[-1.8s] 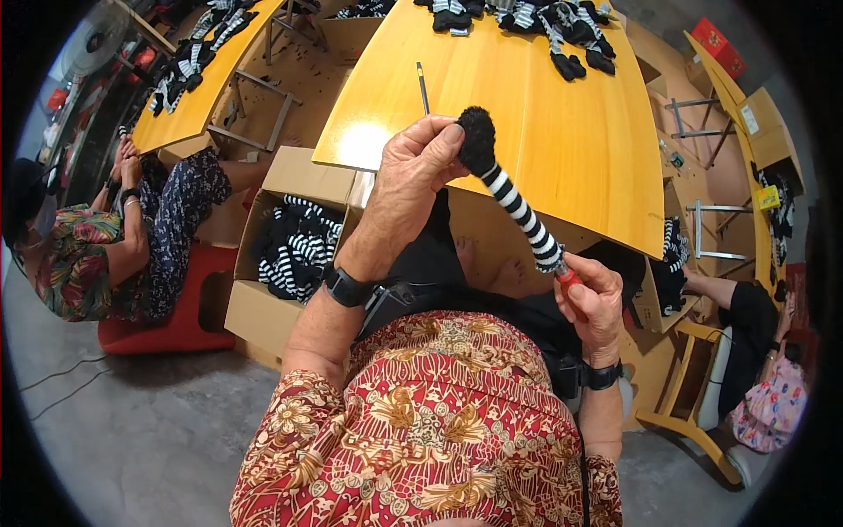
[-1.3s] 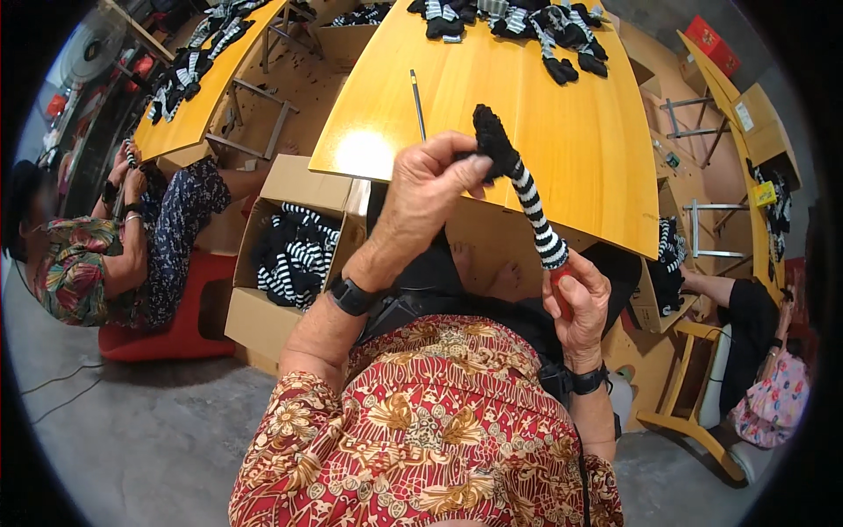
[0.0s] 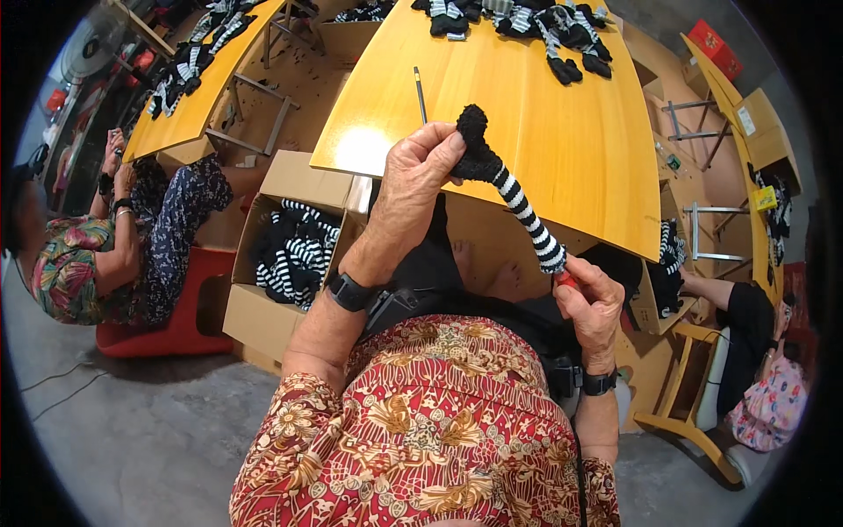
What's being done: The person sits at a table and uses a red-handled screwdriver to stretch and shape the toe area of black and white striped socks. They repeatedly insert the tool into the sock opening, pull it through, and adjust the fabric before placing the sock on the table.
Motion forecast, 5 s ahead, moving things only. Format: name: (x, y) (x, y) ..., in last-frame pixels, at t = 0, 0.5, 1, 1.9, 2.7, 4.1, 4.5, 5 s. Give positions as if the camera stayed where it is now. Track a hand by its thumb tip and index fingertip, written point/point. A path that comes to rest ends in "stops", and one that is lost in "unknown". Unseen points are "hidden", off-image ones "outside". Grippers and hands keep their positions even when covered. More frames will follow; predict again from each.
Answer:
red-handled screwdriver: (562, 277) (559, 275) (550, 266) (545, 242) (540, 261) (560, 258) (550, 255) (550, 263)
black and white striped sock: (508, 188) (524, 187) (520, 178) (516, 160) (498, 171) (512, 175) (510, 170) (504, 176)
left hand: (459, 138)/(471, 138) (493, 165)/(488, 174) (498, 156)/(500, 164) (491, 122)/(495, 124) (461, 116)/(455, 98) (469, 137)/(476, 136) (477, 135)/(486, 137) (462, 126)/(464, 125)
right hand: (559, 291)/(563, 259) (555, 284)/(562, 252) (545, 279)/(556, 249) (544, 251)/(552, 224) (540, 270)/(547, 243) (565, 266)/(560, 239) (551, 264)/(551, 234) (550, 274)/(555, 245)

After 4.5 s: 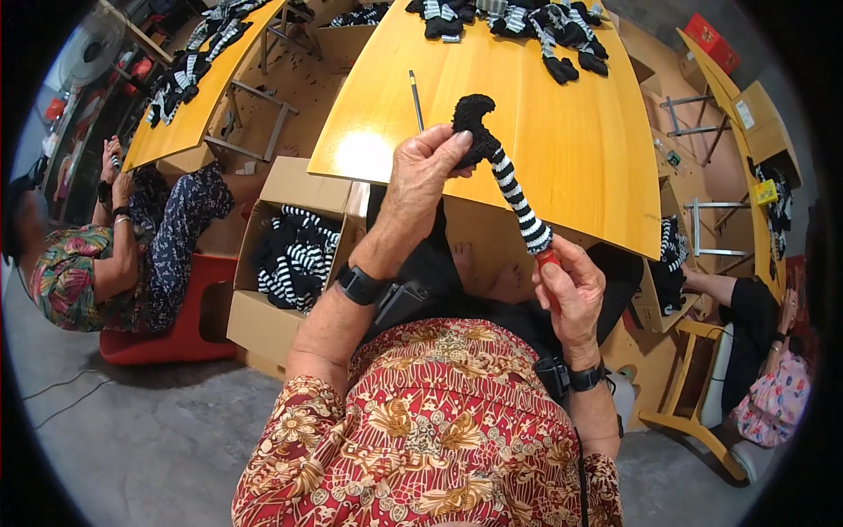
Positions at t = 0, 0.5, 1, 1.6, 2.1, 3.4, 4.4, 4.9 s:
red-handled screwdriver: (547, 257) (548, 265) (543, 272) (536, 266) (556, 270) (548, 287) (541, 273) (544, 282)
black and white striped sock: (504, 173) (498, 179) (493, 186) (497, 183) (504, 187) (495, 205) (491, 185) (431, 184)
left hand: (469, 138)/(479, 140) (454, 130)/(456, 129) (446, 134)/(450, 136) (458, 132)/(454, 128) (451, 160)/(470, 125) (467, 169)/(475, 175) (450, 144)/(459, 143) (408, 136)/(424, 132)
right hand: (548, 266)/(547, 236) (548, 276)/(552, 246) (542, 281)/(546, 254) (536, 274)/(541, 244) (565, 270)/(555, 243) (553, 291)/(544, 266) (558, 266)/(546, 256) (554, 296)/(556, 268)

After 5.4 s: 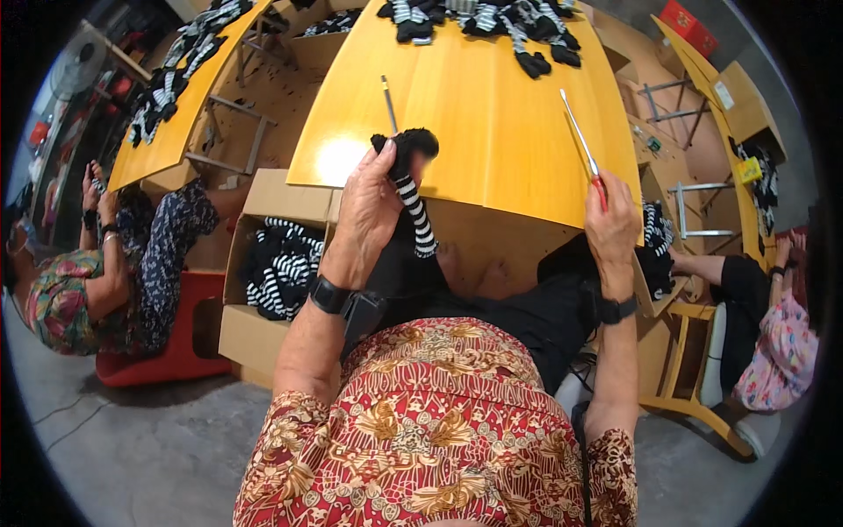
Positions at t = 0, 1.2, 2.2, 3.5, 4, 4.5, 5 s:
red-handled screwdriver: (597, 180) (546, 147) (546, 147) (630, 81) (552, 8) (579, 39) (477, 4)
black and white striped sock: (407, 188) (458, 206) (451, 208) hidden hidden hidden hidden
pile of striped socks: (490, 16) (490, 16) (490, 16) (490, 16) (490, 16) (490, 16) (463, 15)
left hand: (386, 142)/(403, 142) (459, 164)/(474, 159) (440, 156)/(456, 158) (266, 211)/(263, 205) (288, 172)/(289, 164) (310, 174)/(308, 163) (320, 168)/(320, 159)
right hand: (597, 188)/(601, 173) (501, 183)/(503, 179) (488, 171)/(484, 156) (638, 91)/(638, 89) (555, 16)/(560, 19) (593, 41)/(591, 45) (485, 4)/(489, 7)

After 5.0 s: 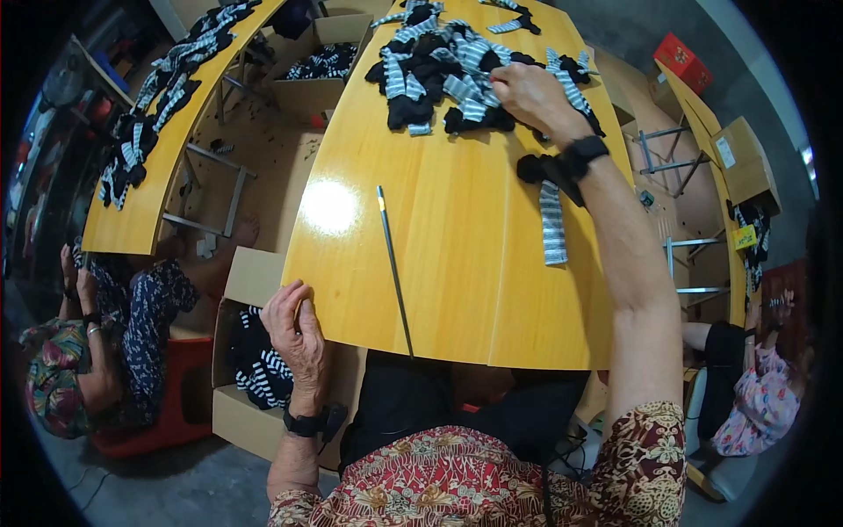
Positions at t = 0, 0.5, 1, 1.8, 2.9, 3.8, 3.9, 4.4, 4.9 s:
red-handled screwdriver: (493, 84) (495, 86) (504, 166) (515, 207) stops
inside-out grey striped sock: (549, 202) (549, 202) (549, 202) (554, 255) (519, 349) (542, 357) (543, 356) (537, 354) (531, 352)
pile of striped socks: (468, 82) (464, 135) (530, 277) stops
inside-out grey striped sock: (404, 100) (404, 100) (406, 164) (413, 174) stops
left hand: (307, 300)/(305, 289) (313, 300)/(311, 289) (309, 306)/(306, 292) (387, 334)/(395, 320) (476, 367)/(477, 358) (503, 395)/(508, 373) (506, 394)/(510, 377) (494, 368)/(495, 364) (514, 380)/(513, 370)
right hand: (502, 82)/(504, 83) (516, 91)/(512, 83) (536, 166)/(530, 153) (553, 263)/(551, 259) (536, 352)/(538, 333) (516, 389)/(525, 384) (518, 387)/(525, 383) (523, 387)/(523, 381) (530, 377)/(534, 373)

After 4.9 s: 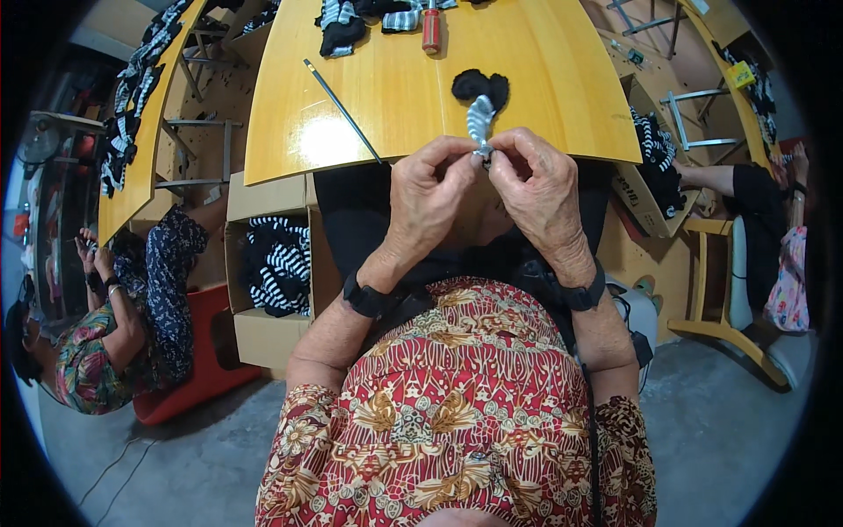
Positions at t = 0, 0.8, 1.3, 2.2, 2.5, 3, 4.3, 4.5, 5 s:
inside-out grey striped sock: (481, 112) (489, 109) (481, 112) (485, 135) (480, 133) (482, 137) (478, 143) (485, 147) (474, 139)
left hand: (477, 155)/(477, 150) (472, 151)/(464, 150) (481, 148)/(475, 130) (478, 148)/(484, 146) (478, 159)/(481, 157) (476, 148)/(474, 154) (464, 142)/(463, 145) (479, 151)/(477, 150) (461, 141)/(454, 142)
right hand: (500, 153)/(502, 148) (488, 153)/(492, 155) (500, 147)/(500, 143) (502, 140)/(500, 141) (500, 140)/(498, 137) (504, 140)/(504, 142) (497, 144)/(494, 143) (502, 141)/(499, 137) (490, 146)/(488, 137)

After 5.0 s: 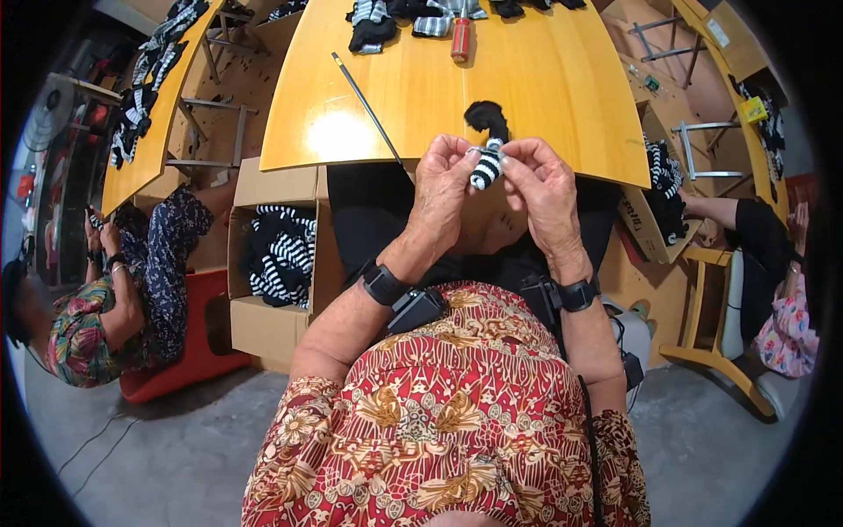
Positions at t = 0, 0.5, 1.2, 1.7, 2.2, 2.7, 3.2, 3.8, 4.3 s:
inside-out grey striped sock: (491, 150) (488, 155) (496, 152) (500, 149) (513, 145) (489, 145) (490, 145) (486, 136) (468, 139)
left hand: (479, 150)/(472, 151) (480, 152)/(474, 153) (491, 149)/(483, 151) (488, 140)/(484, 146) (500, 149)/(499, 135) (476, 145)/(473, 139) (476, 137)/(480, 139) (455, 122)/(461, 126) (468, 151)/(467, 137)
right hand: (507, 158)/(505, 150) (503, 158)/(497, 158) (510, 160)/(504, 153) (515, 152)/(510, 156) (522, 137)/(520, 143) (503, 146)/(507, 151) (506, 135)/(504, 142) (501, 132)/(503, 138) (513, 136)/(512, 139)

